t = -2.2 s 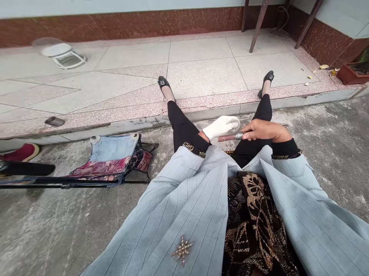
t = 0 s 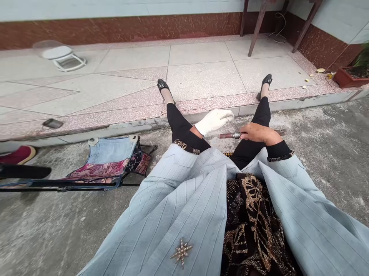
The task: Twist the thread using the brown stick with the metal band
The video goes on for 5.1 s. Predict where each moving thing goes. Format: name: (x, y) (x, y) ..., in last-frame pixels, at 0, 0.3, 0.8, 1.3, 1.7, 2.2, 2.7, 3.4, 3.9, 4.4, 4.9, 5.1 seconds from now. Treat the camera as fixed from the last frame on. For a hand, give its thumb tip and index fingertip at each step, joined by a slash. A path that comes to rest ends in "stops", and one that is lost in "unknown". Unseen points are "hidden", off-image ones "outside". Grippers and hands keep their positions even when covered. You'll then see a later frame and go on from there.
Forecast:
brown stick with metal band: (237, 136) (241, 113) (237, 103) (232, 96) (226, 82) (225, 101) (219, 84) (222, 91) (220, 82) (226, 110) (227, 81) (227, 88)
right hand: (242, 138)/(244, 140) (244, 120)/(245, 125) (239, 108)/(242, 113) (234, 102)/(239, 108) (228, 87)/(230, 91) (227, 104)/(231, 106) (223, 87)/(227, 92) (225, 96)/(228, 98) (223, 84)/(227, 90) (228, 110)/(233, 110) (228, 83)/(232, 88) (229, 91)/(232, 94)

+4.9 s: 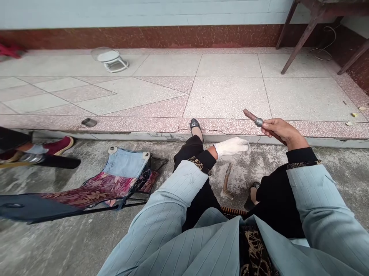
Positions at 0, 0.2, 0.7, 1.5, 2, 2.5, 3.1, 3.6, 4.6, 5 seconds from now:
brown stick with metal band: (259, 122) (256, 125) (255, 150) (254, 153) (262, 121) (254, 151) (261, 120) (253, 156) (254, 138) (256, 129)
left hand: (249, 148)/(247, 153) (250, 148)/(246, 153) (247, 145)/(245, 149) (248, 144)/(246, 148) (250, 146)/(248, 150) (248, 144)/(246, 147) (250, 145)/(248, 149) (248, 143)/(245, 147) (247, 145)/(247, 148) (247, 141)/(246, 146)
right hand: (259, 126)/(263, 131) (257, 130)/(261, 134) (260, 152)/(259, 155) (259, 154)/(264, 155) (262, 125)/(265, 127) (259, 151)/(264, 153) (260, 125)/(263, 128) (258, 157)/(258, 155) (258, 141)/(260, 143) (258, 138)/(259, 141)

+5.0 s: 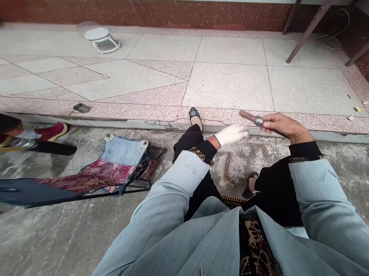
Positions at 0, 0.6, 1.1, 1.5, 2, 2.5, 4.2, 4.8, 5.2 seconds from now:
brown stick with metal band: (258, 120) (255, 149) (253, 143) (262, 116) (259, 142) (257, 119) (247, 134) (252, 133) (250, 138)
left hand: (248, 132)/(246, 137) (250, 144)/(250, 145) (247, 133)/(244, 137) (251, 136)/(249, 140) (247, 132)/(246, 135) (250, 135)/(249, 140) (244, 131)/(241, 132) (251, 127)/(248, 131) (252, 132)/(246, 134)
right hand: (260, 130)/(260, 133) (259, 148)/(265, 149) (258, 145)/(261, 147) (263, 122)/(265, 125) (263, 145)/(264, 148) (259, 123)/(262, 127) (248, 137)/(246, 136) (253, 139)/(251, 136) (250, 142)/(252, 142)

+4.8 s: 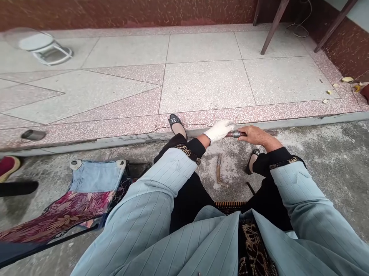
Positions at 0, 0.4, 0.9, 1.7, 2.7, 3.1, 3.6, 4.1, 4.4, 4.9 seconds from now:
brown stick with metal band: (236, 133) (235, 139) (237, 125) (233, 148) (235, 144) (236, 121) (244, 120) (235, 140) (251, 103) (241, 126)
left hand: (233, 127)/(231, 132) (236, 133)/(230, 135) (233, 131)/(230, 136) (228, 135)/(230, 135) (227, 130)/(228, 133) (230, 131)/(229, 135) stops
right hand: (238, 139)/(236, 137) (235, 143)/(238, 143) (236, 130)/(239, 134) (234, 149)/(243, 150) (234, 147)/(241, 148) (236, 125)/(241, 129) (243, 124)/(247, 127) (237, 143)/(238, 142) (248, 104)/(252, 113) (242, 130)/(246, 132)

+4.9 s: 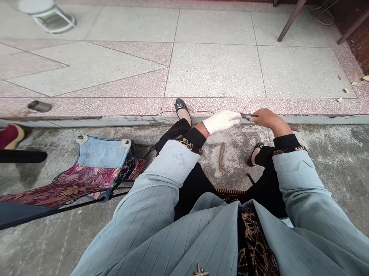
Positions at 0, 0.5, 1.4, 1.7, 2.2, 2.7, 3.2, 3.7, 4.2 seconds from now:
brown stick with metal band: (250, 117) (245, 126) (250, 125) (245, 133) (260, 104) (243, 137) (265, 97) (248, 131) (261, 103)
curved wooden stick: (221, 157) (221, 157) (221, 157) (221, 157) (222, 160) (223, 148) (222, 147) (221, 145) (219, 144)
left hand: (238, 122)/(237, 125) (238, 118)/(237, 122) (239, 121)/(238, 124) (239, 119)/(237, 123) (242, 125)/(241, 129) (238, 117)/(239, 120) (245, 130)/(242, 134) (238, 117)/(239, 120) (242, 123)/(240, 128)
right hand: (250, 121)/(254, 124) (247, 129)/(249, 132) (250, 128)/(255, 131) (247, 135)/(251, 137) (258, 107)/(261, 113) (246, 141)/(253, 141) (262, 97)/(265, 107) (248, 138)/(252, 137) (261, 105)/(263, 113)

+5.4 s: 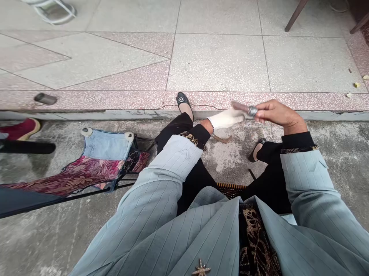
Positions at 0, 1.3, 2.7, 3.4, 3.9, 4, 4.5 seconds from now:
brown stick with metal band: (253, 111) (240, 135) (249, 117) (249, 129) (250, 120) (259, 104) (258, 107)
curved wooden stick: hidden (222, 152) (229, 144) (229, 144) (230, 142) (229, 142) hidden
right hand: (252, 117)/(254, 121) (242, 138)/(251, 139) (249, 123)/(253, 127) (251, 131)/(256, 133) (253, 125)/(256, 128) (259, 108)/(263, 115) (259, 110)/(263, 115)

